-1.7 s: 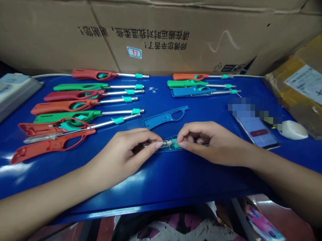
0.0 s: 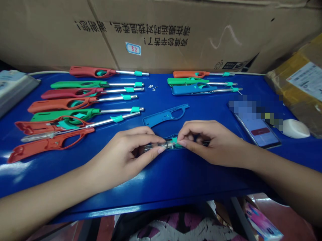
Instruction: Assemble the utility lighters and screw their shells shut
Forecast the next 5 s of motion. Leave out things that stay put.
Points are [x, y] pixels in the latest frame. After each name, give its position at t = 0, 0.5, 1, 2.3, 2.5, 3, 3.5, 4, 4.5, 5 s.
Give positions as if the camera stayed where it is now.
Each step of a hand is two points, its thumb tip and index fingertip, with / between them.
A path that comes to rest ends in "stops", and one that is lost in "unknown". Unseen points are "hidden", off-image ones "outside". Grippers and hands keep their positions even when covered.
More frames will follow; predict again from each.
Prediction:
left hand: [163, 150]/[169, 144] [162, 149]/[168, 145] [163, 148]/[169, 144] [164, 149]/[170, 146] [165, 149]/[170, 146] [162, 149]/[169, 140] [160, 151]/[168, 142] [157, 150]/[162, 145] stops
right hand: [181, 143]/[181, 147] [180, 142]/[181, 146] [180, 141]/[181, 146] [179, 143]/[180, 147] [179, 142]/[179, 146] [179, 140]/[180, 146] [178, 143]/[178, 147] [188, 132]/[188, 134] [202, 142]/[201, 142] [199, 137]/[202, 142]

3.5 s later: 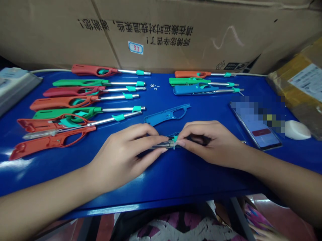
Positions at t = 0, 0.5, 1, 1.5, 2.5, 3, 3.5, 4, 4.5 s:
clear lighter fuel tank: [159, 145] [154, 145] [154, 143] [154, 142] [157, 142] [157, 144] [155, 143] stops
left hand: [162, 150]/[169, 142] [158, 149]/[164, 145] [160, 145]/[163, 144] [161, 146]/[163, 144] [160, 147]/[161, 146] [157, 147]/[159, 144] [156, 148]/[159, 143] [156, 150]/[169, 142] [156, 147]/[164, 142]
right hand: [180, 142]/[179, 146] [190, 131]/[189, 134] [203, 142]/[202, 142] [201, 137]/[203, 142] [193, 136]/[194, 138] [184, 158]/[166, 142] [184, 154]/[166, 141] [188, 136]/[188, 140] [193, 134]/[191, 138]

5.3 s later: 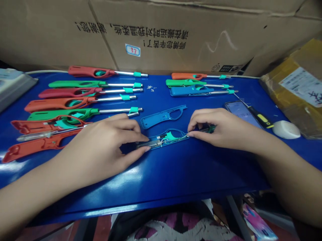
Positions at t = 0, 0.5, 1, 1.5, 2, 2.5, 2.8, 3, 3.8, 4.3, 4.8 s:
blue lighter shell half: [163, 116] [163, 116] [163, 116] [163, 116] [163, 116] [163, 116] [164, 117] [164, 119] [170, 122] [164, 134] [162, 135]
left hand: [148, 147]/[150, 143] [145, 141]/[145, 140] [144, 144]/[147, 144] [144, 146]/[147, 145] [150, 145]/[152, 140] [151, 145]/[154, 139] [146, 129]/[152, 126] [147, 129]/[152, 127] [146, 136]/[153, 121] [145, 146]/[151, 132] [147, 146]/[150, 134]
right hand: [190, 133]/[191, 135] [190, 136]/[194, 138] [192, 135]/[196, 138] [192, 136]/[196, 138] [193, 135]/[195, 138] [189, 136]/[192, 137] [191, 121]/[182, 118] [189, 124]/[182, 120] [185, 125]/[180, 111] [182, 138]/[175, 125] [180, 140]/[173, 130]

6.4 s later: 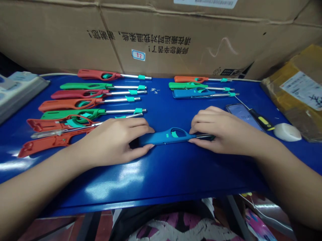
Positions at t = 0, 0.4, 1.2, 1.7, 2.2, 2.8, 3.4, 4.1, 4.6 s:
blue lighter shell half: [165, 136] [165, 136] [166, 136] [166, 137] [166, 137] [167, 131] [158, 133] [162, 135] [160, 125]
blue utility lighter with metal nozzle: [168, 138] [168, 138] [169, 138] [169, 139] [169, 139] [170, 133] [162, 131] [165, 134] [163, 125]
left hand: [151, 146]/[155, 135] [151, 146]/[156, 136] [153, 147]/[156, 136] [153, 147]/[157, 136] [154, 146]/[155, 136] [156, 141]/[152, 137] [157, 123]/[150, 141] [162, 141]/[169, 131] [155, 124]/[158, 122]
right hand: [193, 140]/[194, 138] [193, 141]/[195, 139] [192, 140]/[197, 140] [193, 141]/[197, 141] [191, 141]/[194, 138] [186, 137]/[186, 132] [180, 143]/[170, 123] [178, 140]/[169, 131] [179, 132]/[179, 125]

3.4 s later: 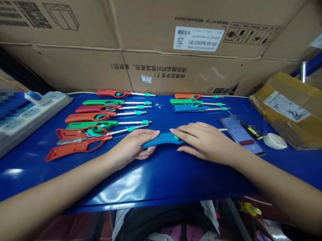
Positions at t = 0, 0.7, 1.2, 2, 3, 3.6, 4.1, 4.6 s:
blue lighter shell half: [163, 140] [166, 142] [164, 134] [162, 131] [161, 134] [163, 132] hidden hidden
blue utility lighter with metal nozzle: [166, 139] [169, 140] [168, 133] [167, 131] [166, 133] [169, 132] [173, 137] [174, 135]
left hand: [163, 132]/[157, 146] [167, 146]/[172, 139] [161, 133]/[163, 131] [162, 135]/[161, 128] [161, 136]/[161, 133] [160, 137]/[165, 131] [161, 145]/[163, 135] [161, 142]/[163, 135]
right hand: [181, 149]/[172, 132] [179, 146]/[172, 139] [180, 140]/[179, 135] [187, 134]/[186, 135] [185, 138]/[181, 134] [185, 135]/[184, 134] [208, 127]/[201, 121] [240, 124]/[241, 122]

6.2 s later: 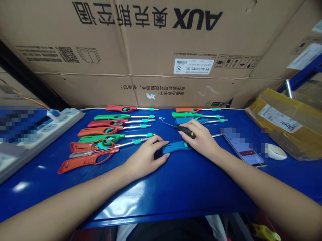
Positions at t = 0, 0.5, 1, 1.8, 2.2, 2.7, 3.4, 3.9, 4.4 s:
black and yellow screwdriver: [180, 129] [180, 128] [186, 124] [192, 132] [191, 133] [189, 134] stops
tiny silver screw: hidden [161, 121] [162, 126] [165, 150] stops
left hand: [169, 154]/[172, 143] [169, 156]/[173, 145] [170, 158]/[173, 147] [172, 161]/[172, 150] [169, 154]/[171, 151] [167, 153]/[171, 152] stops
right hand: [181, 133]/[179, 128] [180, 132]/[177, 127] [184, 126]/[185, 121] [197, 119]/[198, 126] [196, 120]/[199, 127] [196, 121]/[199, 129] [195, 121]/[198, 129] [195, 121]/[198, 129] [197, 126]/[198, 131]

